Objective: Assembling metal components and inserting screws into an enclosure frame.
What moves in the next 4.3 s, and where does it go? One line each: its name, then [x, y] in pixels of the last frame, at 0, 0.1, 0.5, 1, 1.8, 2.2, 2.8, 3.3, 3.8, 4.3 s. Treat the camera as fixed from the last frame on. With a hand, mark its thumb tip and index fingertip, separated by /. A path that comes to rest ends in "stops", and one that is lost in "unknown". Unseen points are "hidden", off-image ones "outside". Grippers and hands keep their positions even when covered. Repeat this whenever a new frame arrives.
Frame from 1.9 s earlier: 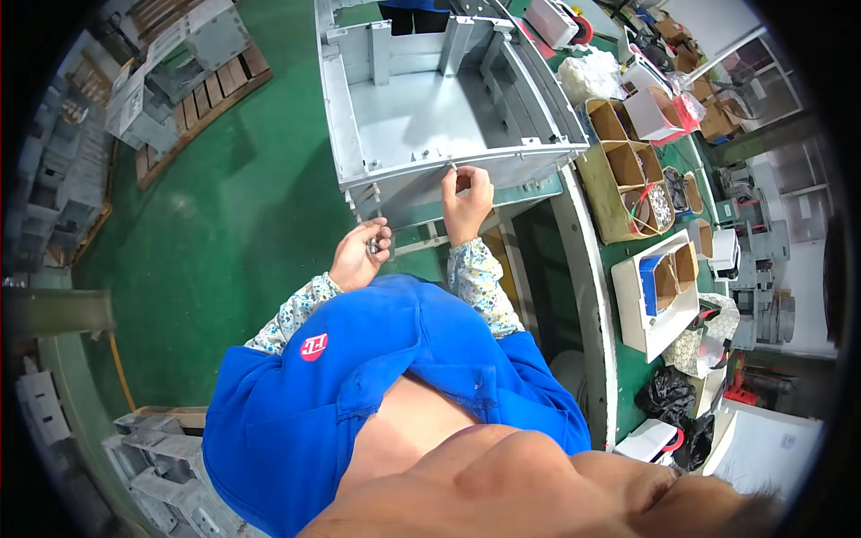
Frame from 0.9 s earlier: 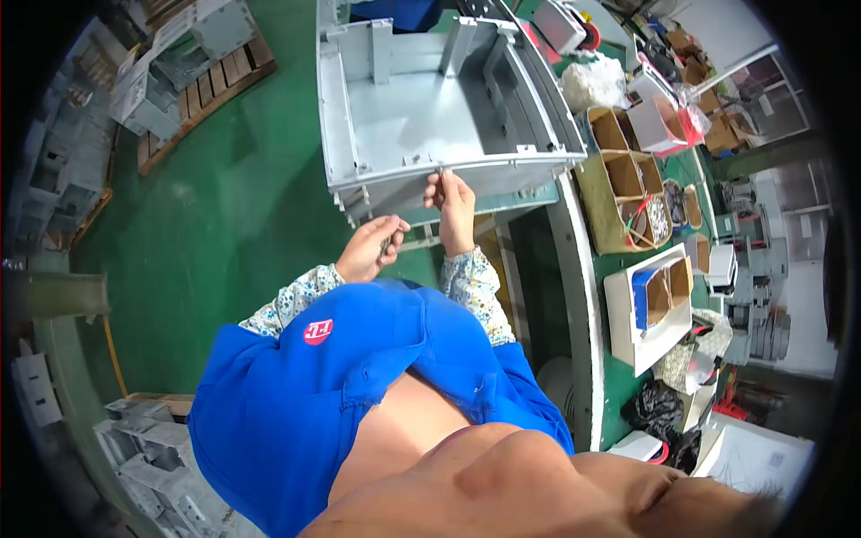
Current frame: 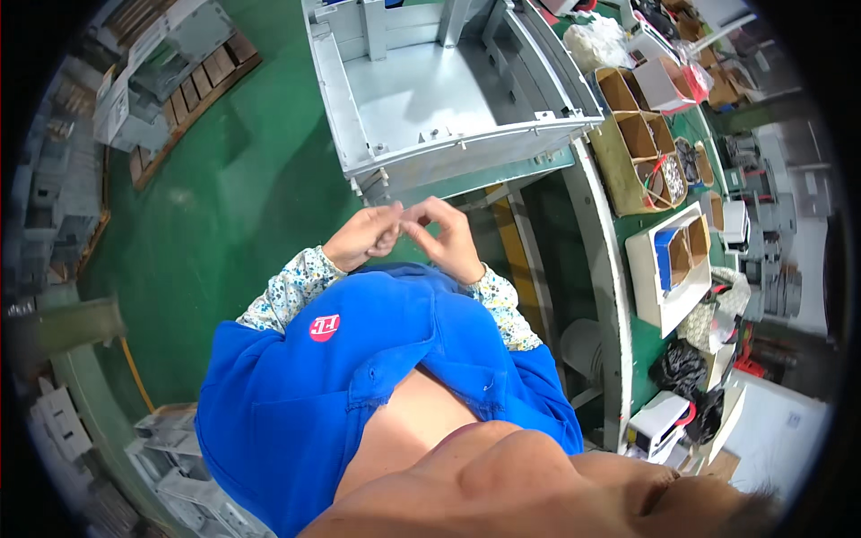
handful of small metal screws: [377, 243] [366, 222] [333, 218] [319, 216] [299, 217] hidden hidden hidden hidden hidden
small silver screw: [401, 218] [399, 195] [388, 170] [386, 173] [395, 171] [389, 173] [388, 172] [391, 178] [353, 180] [353, 180]
small silver screw: hidden hidden hidden hidden hidden hidden hidden hidden [296, 137] [343, 162]
left hand: [393, 208]/[398, 226] [371, 202]/[382, 212] [338, 202]/[353, 204] [331, 192]/[337, 200] [313, 189]/[321, 195] [316, 179]/[319, 190] [341, 148]/[340, 165] [335, 127]/[325, 143] [322, 130]/[309, 155] [333, 121]/[324, 138]
right hand: [408, 223]/[411, 217] [405, 203]/[411, 200] [391, 177]/[395, 179] [389, 178]/[392, 178] [401, 173]/[404, 176] [387, 178]/[397, 174] [387, 177]/[392, 177] [387, 182]/[395, 180] [305, 162]/[303, 163] [353, 181]/[349, 185]

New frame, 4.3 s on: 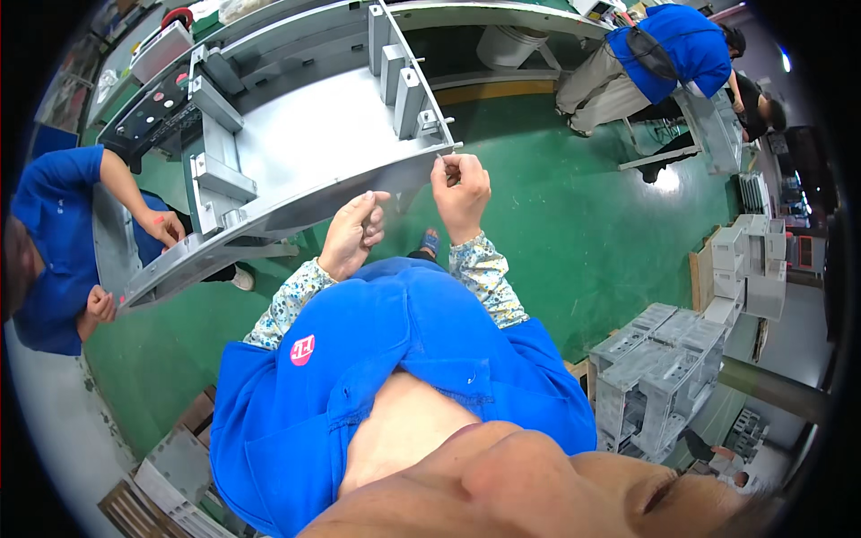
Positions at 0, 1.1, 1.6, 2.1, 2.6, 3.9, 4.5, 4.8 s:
handful of small metal screws: hidden hidden [310, 261] [307, 263] [317, 259] [283, 257] hidden hidden
small silver screw: hidden [351, 233] [350, 184] [347, 186] [344, 187] [354, 187] stops
left hand: [367, 191]/[385, 201] [341, 225]/[355, 217] [304, 234]/[315, 230] [302, 235]/[314, 233] [310, 229]/[323, 227] [291, 232]/[304, 234] [295, 233]/[308, 239] [303, 232]/[313, 241]
right hand: [441, 162]/[446, 167] [357, 235]/[360, 232] [355, 185]/[353, 195] [354, 185]/[350, 192] [354, 186]/[344, 194] [355, 195]/[358, 196] [355, 188]/[358, 195] [351, 186]/[356, 196]

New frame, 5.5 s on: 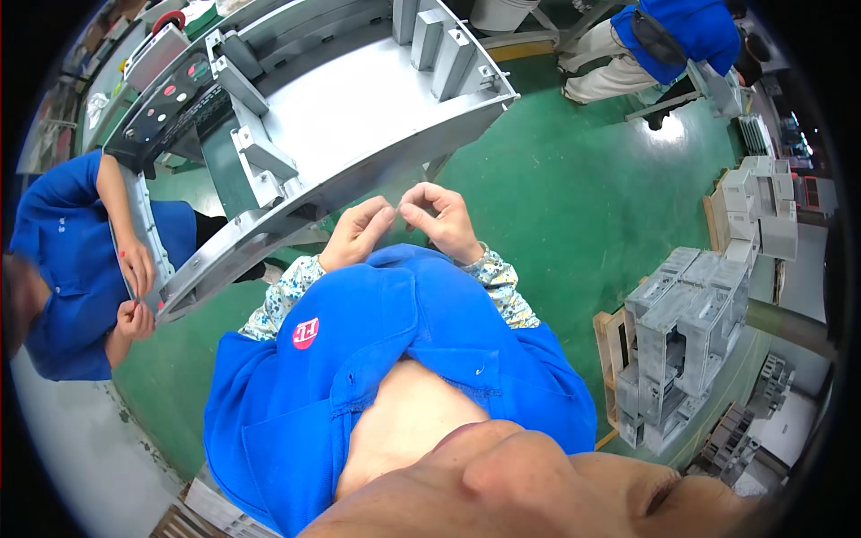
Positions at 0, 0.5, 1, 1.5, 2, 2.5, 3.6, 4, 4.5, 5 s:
handful of small metal screws: hidden hidden [359, 232] [364, 233] [364, 238] [365, 235] hidden hidden hidden [301, 267]
small silver screw: [398, 208] [433, 150] [422, 138] [425, 134] [421, 138] stops
small silver screw: hidden hidden hidden hidden hidden hidden hidden [348, 223] [331, 241] [306, 213]
left hand: [389, 209]/[387, 228] [350, 207]/[358, 219] [364, 203]/[377, 202] [369, 204]/[383, 208] [370, 210]/[382, 214] [370, 208]/[381, 214] [365, 210]/[372, 234] [354, 219]/[361, 246] [342, 231]/[348, 258] [296, 249]/[308, 245]
right hand: [404, 208]/[404, 209] [435, 156]/[438, 154] [423, 144]/[429, 144] [422, 139]/[427, 148] [420, 138]/[419, 148] [419, 138]/[423, 149] [372, 228]/[359, 211] [365, 227]/[362, 224] [359, 240]/[348, 226] [330, 210]/[335, 210]

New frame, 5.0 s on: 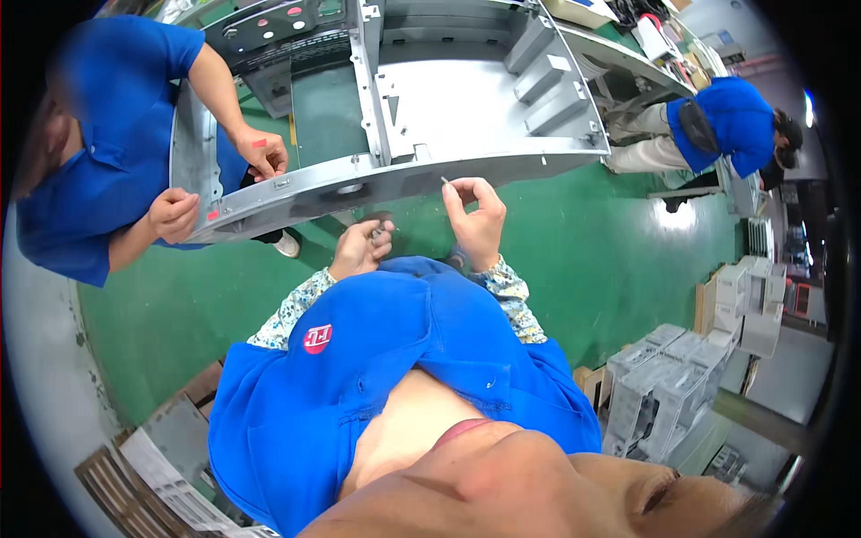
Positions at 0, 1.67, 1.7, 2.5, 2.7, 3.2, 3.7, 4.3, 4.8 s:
handful of small metal screws: [375, 235] hidden hidden [318, 245] [304, 255] [295, 253] [304, 248] [318, 254] [286, 269]
small silver screw: [444, 180] [461, 167] [461, 166] [462, 170] [462, 170] [462, 170] [462, 170] [462, 170] hidden
small silver screw: hidden hidden hidden [377, 204] [367, 189] [369, 183] [372, 180] stops
left hand: [377, 216]/[390, 216] [388, 223]/[392, 244] [390, 224]/[394, 245] [316, 226]/[326, 226] [306, 232]/[318, 238] [298, 232]/[312, 233] [306, 230]/[316, 229] [319, 232]/[328, 227] [299, 244]/[303, 252]
right hand: [448, 189]/[452, 191] [461, 166]/[451, 175] [460, 166]/[449, 175] [383, 214]/[387, 212] [372, 196]/[377, 199] [373, 188]/[378, 194] [373, 183]/[378, 188] [375, 192]/[368, 195] [306, 259]/[310, 255]

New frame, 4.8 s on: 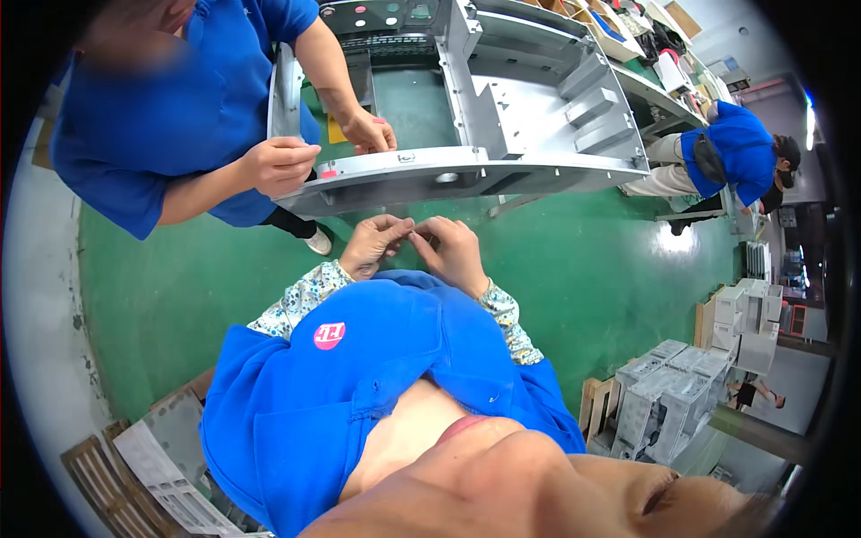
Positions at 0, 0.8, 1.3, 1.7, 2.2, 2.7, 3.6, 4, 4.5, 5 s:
handful of small metal screws: [386, 245] [355, 244] [352, 250] [355, 245] [354, 241] [356, 240] [367, 250] [372, 254] [355, 264] [284, 281]
small silver screw: [410, 229] [390, 182] [390, 181] [391, 184] [397, 181] [389, 181] [388, 178] [388, 178] [388, 178] hidden
small silver screw: hidden hidden hidden hidden hidden hidden [376, 231] [395, 243] [370, 229] [302, 203]
left hand: [405, 221]/[405, 229] [358, 217]/[366, 221] [361, 223]/[365, 222] [360, 224]/[366, 224] [358, 218]/[364, 225] [357, 214]/[363, 229] [373, 221]/[377, 244] [358, 235]/[374, 238] [339, 247]/[351, 241] [278, 264]/[290, 260]
right hand: [417, 235]/[420, 231] [393, 184]/[395, 186] [392, 185]/[398, 189] [388, 186]/[396, 191] [392, 180]/[381, 187] [393, 181]/[387, 186] [382, 239]/[384, 236] [404, 245]/[408, 243] [377, 233]/[375, 238] [309, 206]/[305, 214]

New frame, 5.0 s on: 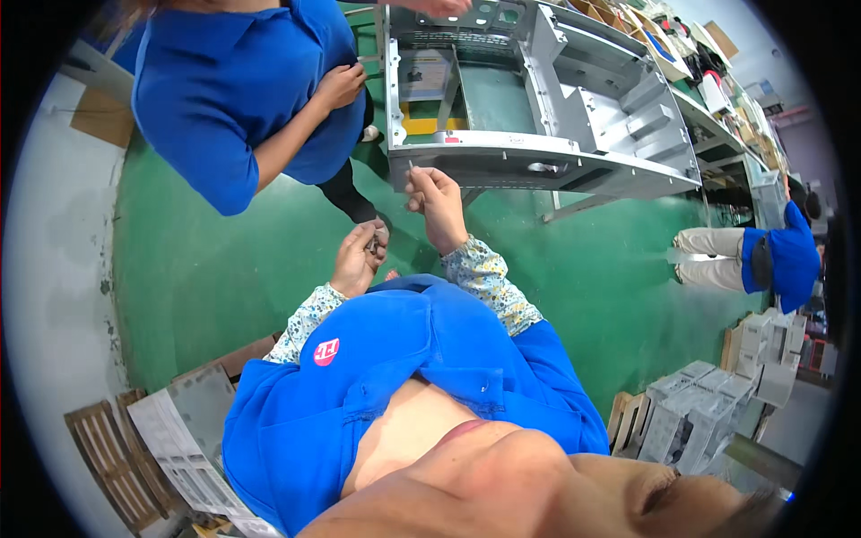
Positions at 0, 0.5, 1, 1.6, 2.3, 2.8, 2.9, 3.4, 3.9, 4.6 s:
handful of small metal screws: [371, 245] [360, 240] [354, 242] [357, 244] [360, 245] [353, 243] [355, 242] [349, 241] hidden hidden
left hand: [368, 227]/[380, 224] [358, 221]/[369, 219] [354, 214]/[365, 222] [348, 206]/[355, 236] [358, 223]/[370, 223] [349, 223]/[360, 222] [350, 223]/[360, 219] [340, 217]/[353, 221] [339, 221]/[350, 249] [376, 227]/[383, 261]
right hand: [416, 169]/[408, 178] [413, 158]/[410, 165] [421, 155]/[409, 162] [372, 207]/[370, 198] [382, 103]/[378, 99] [394, 109]/[390, 108] [394, 111]/[390, 109] [385, 112]/[392, 112] [434, 181]/[435, 82] [403, 265]/[398, 235]

